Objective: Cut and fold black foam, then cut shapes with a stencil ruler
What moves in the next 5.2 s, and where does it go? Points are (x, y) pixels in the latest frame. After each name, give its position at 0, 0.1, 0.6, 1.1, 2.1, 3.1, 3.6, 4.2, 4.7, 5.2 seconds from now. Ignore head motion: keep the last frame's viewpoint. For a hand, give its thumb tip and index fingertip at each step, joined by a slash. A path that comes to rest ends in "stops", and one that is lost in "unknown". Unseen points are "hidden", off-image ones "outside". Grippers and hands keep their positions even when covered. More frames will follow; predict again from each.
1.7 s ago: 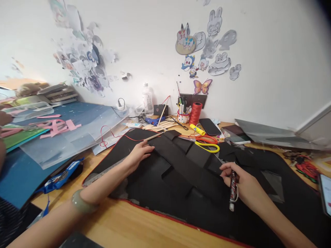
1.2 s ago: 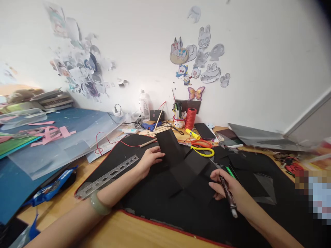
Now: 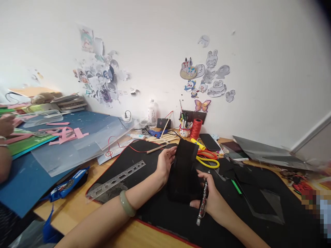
black foam box cutout: (184, 172) (183, 173) (182, 173) (182, 186) (185, 176) (193, 183) (195, 202) (193, 197) (198, 184) (199, 185)
patterned black mechanical pencil: (203, 203) (201, 201) (197, 199) (199, 203) (204, 191) (206, 210) (217, 216) (233, 224) (244, 209) (248, 210)
left hand: (173, 147)/(176, 147) (173, 148)/(175, 147) (174, 150)/(176, 150) (176, 161)/(179, 161) (166, 158)/(179, 157) (189, 204)/(187, 173) (182, 203)/(179, 198) (191, 217)/(189, 170) (193, 213)/(190, 166) (192, 226)/(189, 164)
right hand: (191, 201)/(198, 179) (189, 202)/(196, 179) (185, 202)/(193, 179) (187, 204)/(193, 179) (191, 187)/(198, 176) (191, 203)/(208, 182) unknown

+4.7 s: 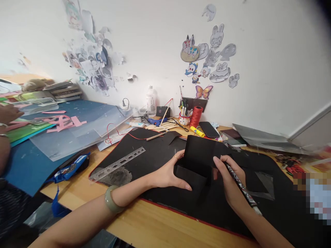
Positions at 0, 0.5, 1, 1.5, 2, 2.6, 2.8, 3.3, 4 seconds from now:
black foam box cutout: (197, 166) (198, 167) (190, 200) (188, 201) (188, 202) (189, 205) (189, 205) (189, 204) (187, 196)
patterned black mechanical pencil: (241, 186) (244, 187) (222, 192) (225, 192) (219, 198) (218, 198) (221, 194) (213, 198) (231, 185)
left hand: (192, 191)/(190, 149) (190, 200)/(189, 147) (190, 166)/(189, 160) (189, 165)/(187, 159) (188, 165)/(187, 159) (187, 165)/(183, 166) (187, 165)/(184, 167) (186, 164)/(184, 166) (186, 158)/(184, 155)
right hand: (214, 159)/(218, 170) (216, 159)/(221, 172) (199, 166)/(204, 173) (195, 170)/(200, 173) (193, 172)/(197, 177) (193, 171)/(196, 177) (193, 170)/(196, 175) (193, 171)/(192, 176) (207, 159)/(203, 157)

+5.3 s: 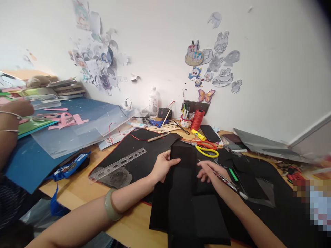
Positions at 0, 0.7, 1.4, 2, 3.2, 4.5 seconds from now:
black foam box cutout: (185, 198) (179, 198) (179, 195) (181, 190) (187, 186) (188, 185)
patterned black mechanical pencil: (227, 182) (209, 171) stops
beige-handled craft knife: (158, 137) (158, 137) (158, 137) (158, 137) (222, 138) (223, 184)
left hand: (180, 154)/(181, 154) (177, 159)/(178, 157) (177, 156)/(178, 158) (179, 155)/(180, 156) (181, 156)/(180, 153) (187, 159)/(188, 154)
right hand: (202, 162)/(196, 166) (232, 163)/(234, 159) (227, 170)/(230, 167) (208, 163)/(206, 164) (206, 132)/(202, 132) (204, 169)/(206, 172)

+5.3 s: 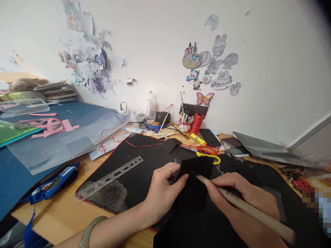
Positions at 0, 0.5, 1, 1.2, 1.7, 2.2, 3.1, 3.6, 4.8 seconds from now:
clear stencil ruler: (112, 176) (112, 176) (112, 176) (112, 176) (112, 176) (112, 176) (114, 174) (104, 165) (169, 182)
black foam box cutout: (192, 210) (190, 209) (186, 206) (183, 204) (184, 201) (201, 184) (183, 170) (187, 170) (183, 167)
beige-handled craft knife: (243, 205) (231, 199) (267, 181) (234, 160) hidden hidden hidden hidden hidden
left hand: (187, 175)/(190, 176) (185, 171)/(187, 171) (182, 166)/(184, 164) (181, 163)/(182, 159) (181, 160)/(182, 156) (180, 170)/(180, 158) (132, 180)/(132, 168) (96, 177)/(104, 167) (165, 188)/(178, 182)
right hand: (207, 182)/(212, 187) (205, 187)/(202, 184) (250, 160)/(242, 166) (222, 156)/(220, 149) (196, 174)/(200, 180) (215, 160)/(222, 169) (209, 210)/(196, 198) (197, 207)/(192, 188) (210, 191)/(202, 189)

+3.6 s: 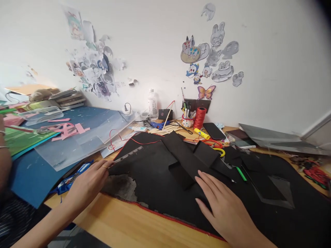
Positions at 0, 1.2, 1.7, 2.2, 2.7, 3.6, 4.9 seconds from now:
clear stencil ruler: (115, 161) (174, 175) (174, 182) (175, 174) (177, 174) (176, 170) (176, 169)
left hand: (108, 171)/(114, 163) (171, 180)/(183, 174) (171, 191)/(186, 182) (172, 176)/(183, 176) (169, 181)/(181, 177) stops
right hand: (201, 195)/(196, 178) (214, 181)/(206, 179) (207, 189)/(203, 186) (207, 194)/(203, 192) (208, 192)/(204, 181) (211, 187)/(204, 187) (212, 183)/(203, 187)

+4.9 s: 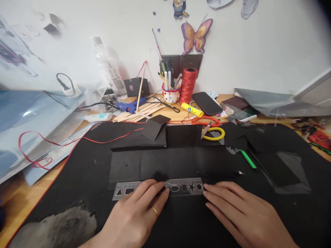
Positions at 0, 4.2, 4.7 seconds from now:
right hand: (221, 201)/(205, 200) (261, 162)/(253, 152) (263, 146)/(254, 144)

